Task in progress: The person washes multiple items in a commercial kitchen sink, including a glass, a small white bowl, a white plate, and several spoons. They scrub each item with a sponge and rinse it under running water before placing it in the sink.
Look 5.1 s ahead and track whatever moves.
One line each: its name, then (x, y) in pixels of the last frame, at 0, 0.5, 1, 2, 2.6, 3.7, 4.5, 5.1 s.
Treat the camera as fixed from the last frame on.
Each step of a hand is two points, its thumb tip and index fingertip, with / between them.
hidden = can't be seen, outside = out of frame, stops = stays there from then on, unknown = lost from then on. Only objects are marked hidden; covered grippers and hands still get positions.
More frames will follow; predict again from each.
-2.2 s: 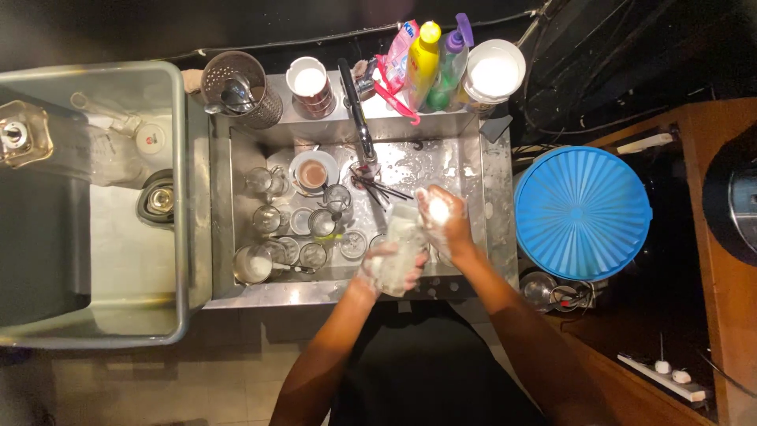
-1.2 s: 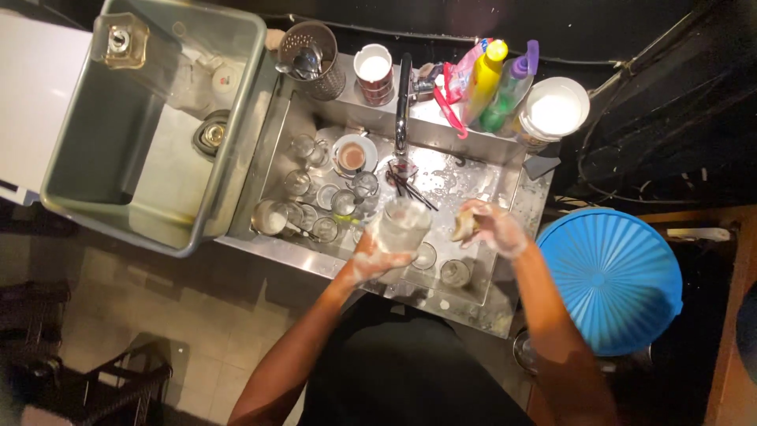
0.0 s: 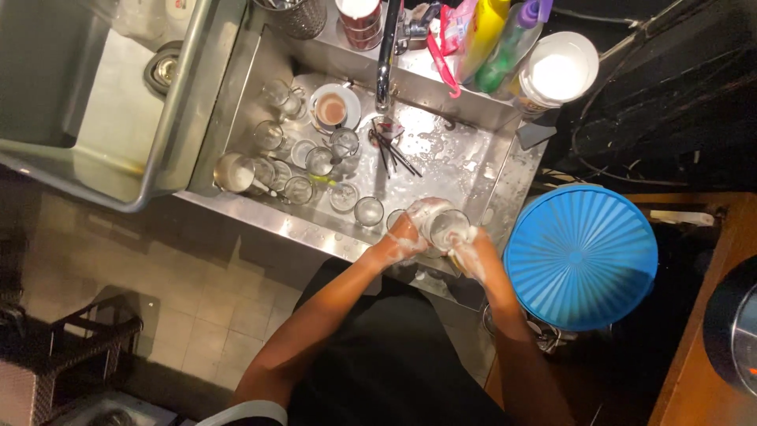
clear drinking glass: (448, 231) (454, 177) (465, 132) (463, 145) stops
yellow soapy sponge: (457, 257) (445, 202) (430, 153) (361, 113) hidden hidden hidden hidden
black cup with white interior: (331, 109) (331, 109) (331, 109) (342, 104) (366, 135) (380, 133) (389, 154) (380, 143)
left hand: (447, 246)/(449, 205) (362, 188)/(353, 155) (285, 136)/(281, 111) (300, 104)/(293, 86) (352, 108)/(374, 118) (359, 107)/(382, 107) (366, 120)/(397, 127) (360, 116)/(386, 123)
right hand: (449, 239)/(443, 241) (450, 185)/(443, 189) (416, 136)/(413, 143) (353, 105)/(364, 107) (438, 25)/(442, 1) (391, 176)/(388, 159) (384, 134)/(383, 127) (401, 138)/(403, 133)

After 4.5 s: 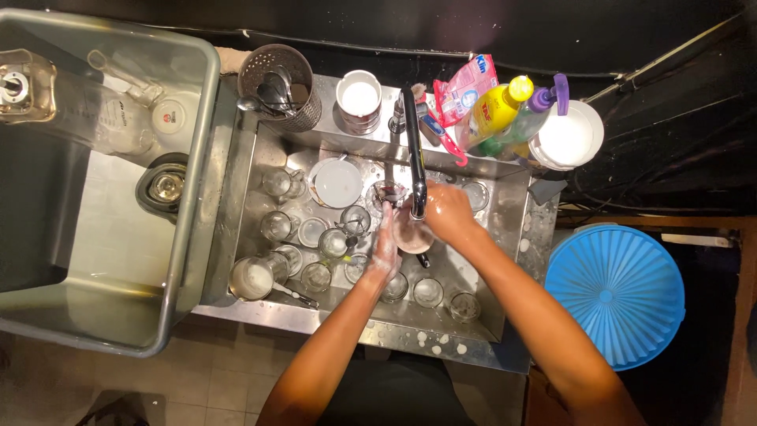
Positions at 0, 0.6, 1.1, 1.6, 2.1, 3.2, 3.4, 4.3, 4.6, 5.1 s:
yellow soapy sponge: hidden hidden (415, 258) (440, 170) (458, 207) (565, 176) (492, 238) (453, 271) (444, 270) (465, 260)
black cup with white interior: (413, 231) (401, 221) (406, 225) (414, 224) (393, 208) (452, 234) (458, 239) (453, 266) (449, 271) (455, 276)
left hand: (385, 204)/(412, 201) (378, 201)/(401, 199) (389, 206)/(402, 202) (399, 210)/(406, 204) (403, 221)/(390, 188) (419, 212)/(450, 215) (432, 218)/(457, 220) (441, 243)/(452, 244) (435, 245)/(450, 247) (441, 249)/(453, 247)
right hand: (412, 219)/(409, 212) (429, 221)/(430, 214) (400, 236)/(399, 224) (442, 146)/(448, 130) (459, 175)/(453, 182) (573, 169)/(580, 155) (506, 249)/(512, 222) (453, 282)/(450, 275) (452, 281)/(457, 281) (459, 265)/(470, 256)

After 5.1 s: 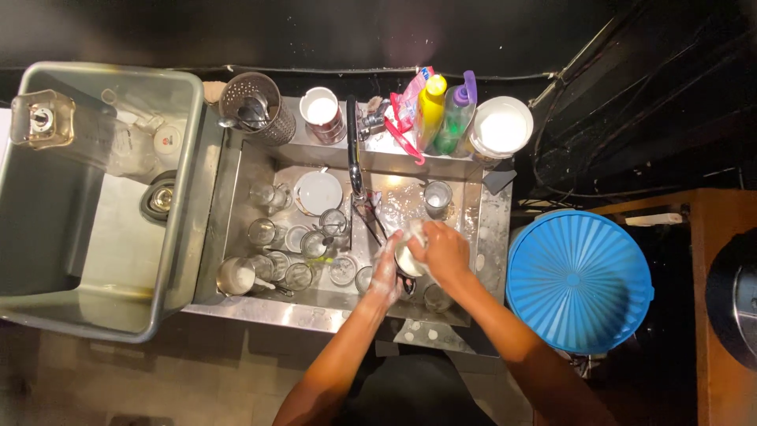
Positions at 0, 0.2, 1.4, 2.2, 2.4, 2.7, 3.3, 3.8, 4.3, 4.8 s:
yellow soapy sponge: (415, 238) (411, 256) (395, 248) (393, 248) (391, 230) (397, 220) (384, 220) (401, 232) (413, 232) (391, 234)
black cup with white interior: (410, 256) (411, 253) (393, 245) (378, 240) (362, 234) (385, 248) (396, 255) (384, 253) (391, 247) (396, 255)
left hand: (396, 232)/(410, 232) (398, 233)/(406, 236) (377, 222)/(395, 223) (376, 221)/(375, 215) (353, 231)/(370, 217) (388, 246)/(394, 234) (390, 239)/(408, 241) (374, 233)/(396, 233) (392, 234)/(405, 236) (392, 246)/(397, 239)
right hand: (410, 242)/(420, 235) (423, 271)/(418, 260) (396, 253)/(407, 244) (398, 236)/(396, 242) (391, 221)/(388, 225) (398, 205)/(396, 216) (381, 205)/(386, 214) (404, 232)/(410, 232) (422, 232)/(418, 236) (388, 227)/(394, 225)

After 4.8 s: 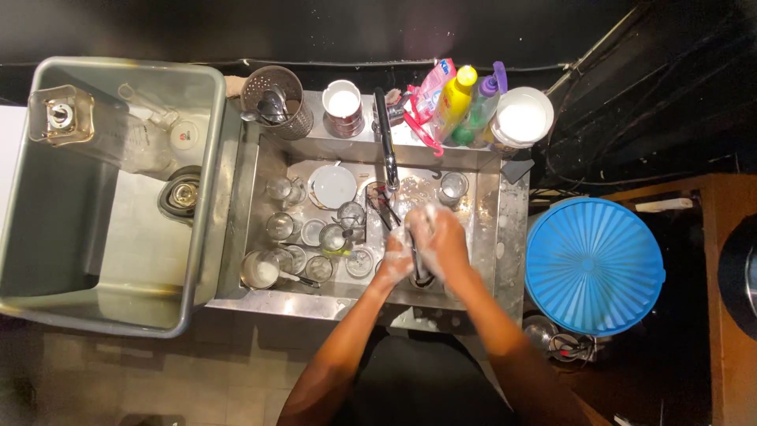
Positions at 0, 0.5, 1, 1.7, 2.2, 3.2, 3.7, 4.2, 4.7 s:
yellow soapy sponge: (416, 225) (445, 264) (440, 254) (431, 239) hidden hidden (406, 234) hidden hidden
black cup with white interior: (414, 246) (425, 236) (450, 247) (414, 249) (418, 247) (404, 243) (404, 248) (395, 247) (392, 244)
left hand: (411, 238)/(414, 230) (420, 225)/(421, 216) (458, 260)/(452, 215) (403, 231)/(407, 225) (425, 237)/(419, 227) (415, 229)/(417, 225) (398, 227)/(412, 226) (399, 229)/(405, 227) (397, 252)/(404, 228)
right hand: (414, 217)/(419, 216) (452, 244)/(442, 249) (466, 247)/(447, 245) (430, 255)/(432, 236) (422, 261)/(431, 264) (415, 255)/(420, 253) (403, 243)/(405, 235) (389, 259)/(386, 248) (389, 247)/(390, 243)

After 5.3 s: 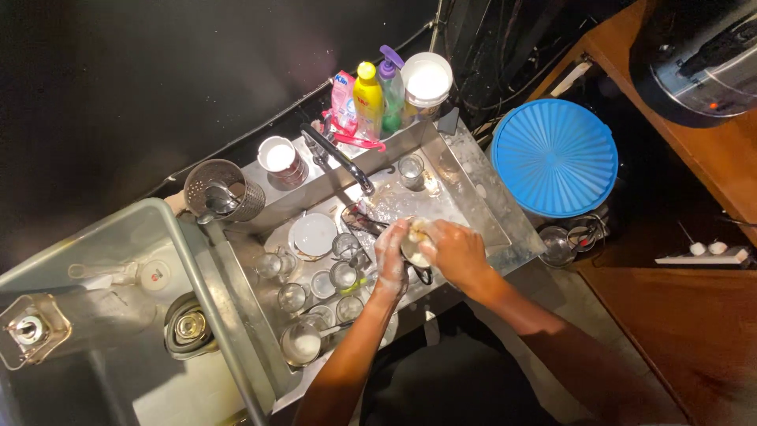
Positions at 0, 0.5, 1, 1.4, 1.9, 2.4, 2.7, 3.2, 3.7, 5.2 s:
yellow soapy sponge: (418, 235) (397, 245) (405, 230) (422, 217) (430, 232) (429, 219) (432, 224) hidden hidden (421, 198)
black cup with white interior: (415, 244) (398, 244) (405, 234) (424, 221) (431, 226) (425, 223) (427, 220) (417, 221) (412, 202) (413, 211)
left hand: (402, 223)/(415, 220) (384, 222)/(398, 224) (391, 214)/(404, 215) (406, 204)/(420, 203) (424, 207)/(435, 207) (415, 205)/(426, 204) (416, 204)/(426, 202) (410, 204)/(417, 201) (411, 198)/(412, 192) (401, 205)/(400, 196)
right hand: (419, 243)/(421, 227) (392, 257)/(399, 251) (418, 253)/(420, 252) (445, 234)/(449, 237) (435, 234)/(436, 230) (423, 223)/(429, 220) (428, 223)/(435, 218) (417, 220)/(420, 217) (416, 224)/(421, 233) (415, 197)/(422, 191)

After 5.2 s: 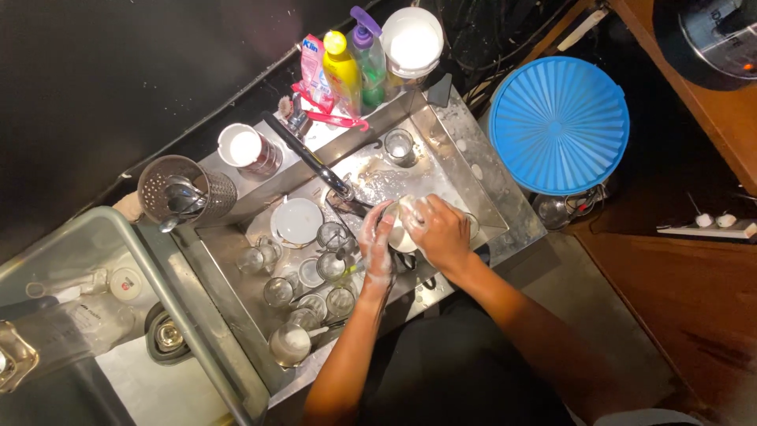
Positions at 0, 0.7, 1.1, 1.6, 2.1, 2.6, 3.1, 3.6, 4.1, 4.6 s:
yellow soapy sponge: (410, 213) (413, 221) (414, 225) (428, 241) (432, 237) (409, 202) (361, 210) (337, 222) (335, 210) (399, 169)
black cup with white interior: (402, 226) (396, 232) (384, 238) (392, 248) (400, 238) (391, 186) (378, 180) (378, 180) (378, 180) hidden
white saucer: (297, 220) (297, 220) (297, 220) (297, 220) (297, 220) (297, 220) (297, 220) (305, 238) (295, 222) (348, 211)
left hand: (389, 216)/(389, 202) (402, 226)/(396, 211) (374, 240)/(386, 209) (381, 248)/(383, 230) (391, 252)/(378, 240) (334, 290)/(329, 279) (299, 296)/(296, 285) (284, 310)/(282, 301) (289, 289)/(281, 281) (339, 223)/(336, 218)
right hand: (404, 212)/(412, 204) (404, 239)/(401, 236) (415, 236)/(411, 221) (426, 222)/(428, 219) (416, 235)/(419, 234) (397, 189)/(398, 200) (348, 206)/(354, 207) (325, 226)/(334, 217) (321, 210)/(323, 209) (394, 163)/(388, 162)

